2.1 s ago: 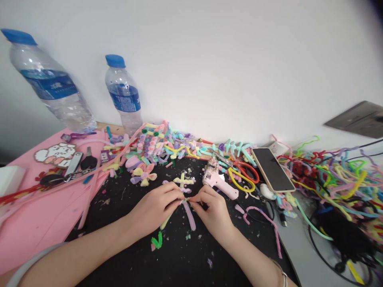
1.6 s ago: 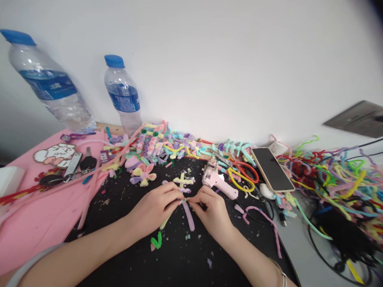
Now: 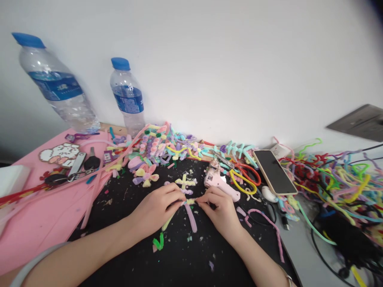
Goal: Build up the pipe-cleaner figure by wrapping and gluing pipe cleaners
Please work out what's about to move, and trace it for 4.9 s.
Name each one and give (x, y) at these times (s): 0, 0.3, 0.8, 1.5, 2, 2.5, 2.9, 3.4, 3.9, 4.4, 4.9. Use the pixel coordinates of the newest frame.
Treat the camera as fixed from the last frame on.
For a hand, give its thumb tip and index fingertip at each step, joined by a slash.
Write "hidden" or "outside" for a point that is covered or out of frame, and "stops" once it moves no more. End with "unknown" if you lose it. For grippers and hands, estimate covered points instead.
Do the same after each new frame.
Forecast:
long pink pipe cleaner: (93, 175) (93, 175) (93, 175) (93, 175) (93, 175) (93, 175) (93, 175) (93, 175) (93, 175) (95, 167) (117, 150)
pastel pipe-cleaner bow: (146, 175) (146, 175) (146, 175) (145, 179) (144, 182) (145, 179) (153, 188) (184, 234) stops
left hand: (181, 200)/(187, 203) (181, 200)/(186, 203) (174, 186)/(179, 185) (165, 175)/(155, 175) (147, 169)/(148, 166) (147, 175)/(142, 170) (157, 185)/(155, 176) (183, 220)/(183, 215) (142, 162)/(134, 164) (123, 159)/(119, 159) (116, 153)/(115, 142)
right hand: (201, 199)/(196, 203) (199, 199)/(196, 205) (211, 194)/(208, 194) (214, 196)/(207, 194) (214, 195)/(208, 192) (214, 195)/(210, 191) (215, 195)/(211, 191) (215, 197)/(210, 192) (216, 194)/(218, 199) stops

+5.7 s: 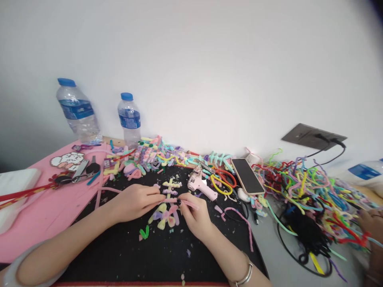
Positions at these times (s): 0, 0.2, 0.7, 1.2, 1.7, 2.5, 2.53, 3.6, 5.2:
long pink pipe cleaner: (123, 192) (155, 191) (161, 194) (198, 243) (196, 252) (178, 235) (177, 235) (176, 234) (165, 232)
long pale green pipe cleaner: hidden hidden hidden hidden hidden hidden hidden (244, 192) (86, 195)
right hand: (182, 201)/(178, 205) (192, 195)/(187, 206) (192, 191)/(184, 203) (188, 196)/(194, 215) (174, 212)/(175, 228) (199, 205)/(196, 207) (208, 204)/(205, 204) (213, 176)/(202, 172) (165, 185)/(163, 178)

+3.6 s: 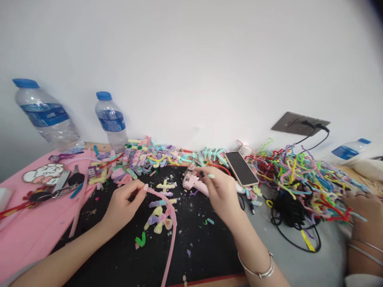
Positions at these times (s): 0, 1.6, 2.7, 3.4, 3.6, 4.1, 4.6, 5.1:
long pink pipe cleaner: (174, 238) (161, 238) (173, 242) (170, 242) (170, 242) (168, 243) (171, 243) (182, 232)
long pale green pipe cleaner: (238, 188) (72, 209) stops
right hand: (207, 175)/(195, 172) (158, 188)/(155, 182) (165, 192)/(162, 194) (163, 193)/(160, 195) (163, 193)/(160, 195) (162, 194)/(161, 199) (162, 196)/(162, 198) (166, 196)/(169, 205)

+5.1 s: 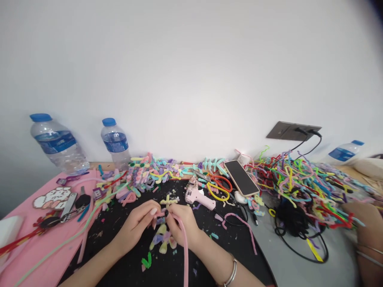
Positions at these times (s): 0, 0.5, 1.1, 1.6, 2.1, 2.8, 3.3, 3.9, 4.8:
long pink pipe cleaner: (186, 251) (187, 246) (185, 241) (179, 248) (178, 258) (204, 238) (197, 245) (193, 213) (195, 244)
left hand: (156, 209)/(159, 219) (157, 209)/(154, 225) (157, 209)/(152, 224) (154, 209)/(150, 223) (153, 200)/(152, 212) (145, 194)/(146, 208) (157, 194)/(155, 209) (165, 191)/(158, 206) (166, 197)/(161, 211)
right hand: (169, 214)/(172, 223) (166, 213)/(170, 225) (166, 214)/(171, 225) (163, 214)/(167, 225) (167, 212)/(169, 222) (184, 201)/(186, 212) (179, 198)/(180, 211) (181, 203)/(181, 216) (174, 202)/(174, 215)

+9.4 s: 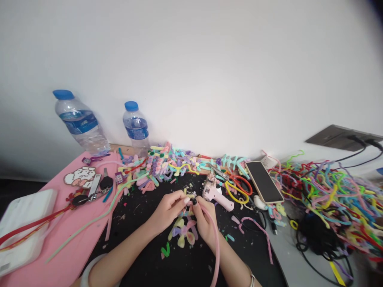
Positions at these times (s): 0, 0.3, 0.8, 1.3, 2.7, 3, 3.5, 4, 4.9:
long pink pipe cleaner: (217, 243) (217, 242) (216, 239) (216, 236) (207, 224) (205, 227) (217, 240) (261, 239) (202, 150)
left hand: (188, 199)/(184, 208) (188, 199)/(183, 210) (188, 198)/(186, 208) (185, 197)/(184, 209) (185, 196)/(183, 205) (187, 192)/(183, 203) (188, 196)/(186, 206) (194, 190)/(190, 200) (184, 175)/(180, 185)
right hand: (195, 200)/(197, 215) (195, 200)/(197, 215) (196, 200)/(192, 211) (196, 202)/(194, 214) (191, 204)/(189, 215) (189, 203)/(191, 216) (195, 199)/(197, 218) (200, 193)/(200, 212) (239, 189)/(236, 178)

